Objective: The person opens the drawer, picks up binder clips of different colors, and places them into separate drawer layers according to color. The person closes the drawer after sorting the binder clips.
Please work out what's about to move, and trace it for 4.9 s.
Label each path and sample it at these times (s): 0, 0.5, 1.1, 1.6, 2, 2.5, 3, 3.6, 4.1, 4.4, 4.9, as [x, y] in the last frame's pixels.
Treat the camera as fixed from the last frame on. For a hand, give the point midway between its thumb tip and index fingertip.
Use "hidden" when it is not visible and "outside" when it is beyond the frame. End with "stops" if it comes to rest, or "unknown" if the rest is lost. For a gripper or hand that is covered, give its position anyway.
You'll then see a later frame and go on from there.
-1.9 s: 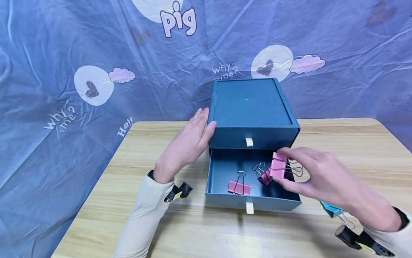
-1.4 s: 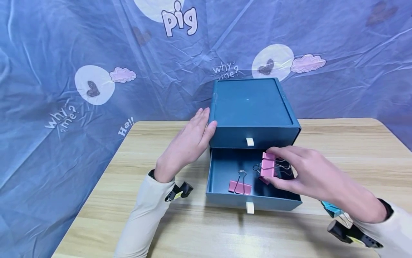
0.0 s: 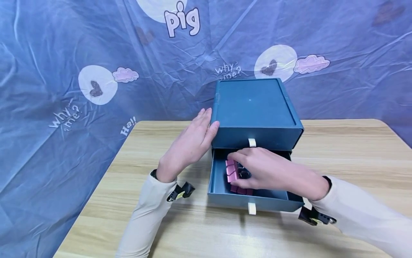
pink binder clip: [232, 171] [228, 176] [227, 181] [227, 180] [242, 173] [234, 173] [228, 183] [224, 183] stops
right hand: [235, 172] [230, 178] [227, 181] [227, 180] [239, 170] [234, 174] [230, 181] [249, 170] [265, 232] [253, 229] [253, 219]

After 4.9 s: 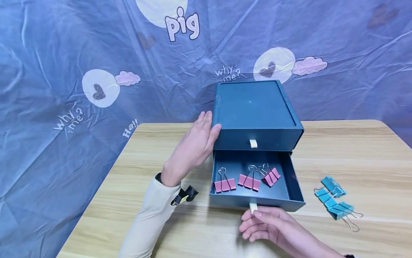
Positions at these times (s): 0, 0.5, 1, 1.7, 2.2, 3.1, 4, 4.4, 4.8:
blue middle drawer with white tab: [255, 185] [255, 180] [255, 173] [253, 165] [252, 163] [251, 158] stops
right hand: [252, 218] [252, 210] [252, 194] [251, 179] [248, 171] [248, 165] [245, 187] [248, 177] [248, 178]

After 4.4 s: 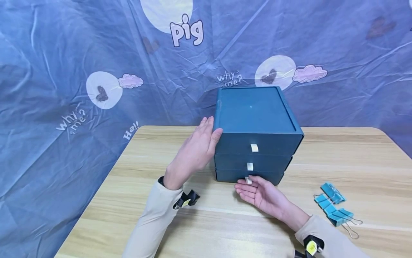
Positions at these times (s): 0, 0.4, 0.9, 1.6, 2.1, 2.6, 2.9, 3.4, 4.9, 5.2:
blue bottom drawer with white tab: [250, 177] [250, 177] [249, 178] [249, 182] [249, 185] [249, 189] [250, 191] [250, 194] stops
right hand: [248, 181] [248, 182] [248, 183] [247, 192] [246, 198] [247, 206] [247, 210] [247, 216] [253, 238] [269, 243]

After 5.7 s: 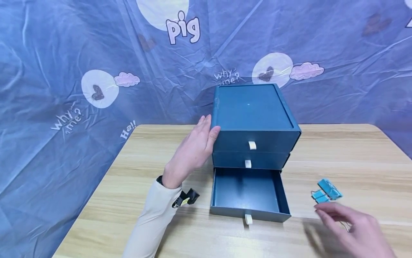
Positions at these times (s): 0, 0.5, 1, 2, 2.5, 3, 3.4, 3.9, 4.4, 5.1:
teal binder clip: [338, 211] [338, 211] [338, 211] [337, 211] [331, 207] [314, 196] [295, 191] [274, 189] [259, 189] [256, 191]
right hand: [321, 213] [349, 203] [347, 208] [346, 214] [341, 211] [321, 199] [301, 195] [279, 192] [263, 191] [261, 193]

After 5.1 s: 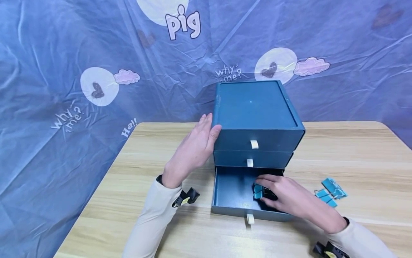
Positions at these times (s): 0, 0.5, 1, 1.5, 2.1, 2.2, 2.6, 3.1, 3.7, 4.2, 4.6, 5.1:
teal binder clip: [334, 188] [334, 188] [334, 188] [334, 188] [334, 189] [335, 189] [333, 186] [337, 183] [342, 181] [339, 180] [332, 181] [312, 184]
right hand: [263, 192] [266, 193] [305, 184] [350, 187] [346, 189] [346, 190] [341, 189] [342, 184] [345, 178] [344, 179] [339, 181] [320, 184]

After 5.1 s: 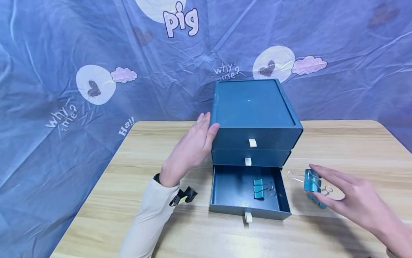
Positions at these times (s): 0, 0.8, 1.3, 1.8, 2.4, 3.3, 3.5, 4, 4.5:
teal binder clip: [312, 181] [280, 185] [254, 190] [242, 188] [235, 187] stops
right hand: [318, 182] [282, 184] [255, 189] [242, 187] [235, 188] [234, 183] [236, 185] [251, 190] [260, 190]

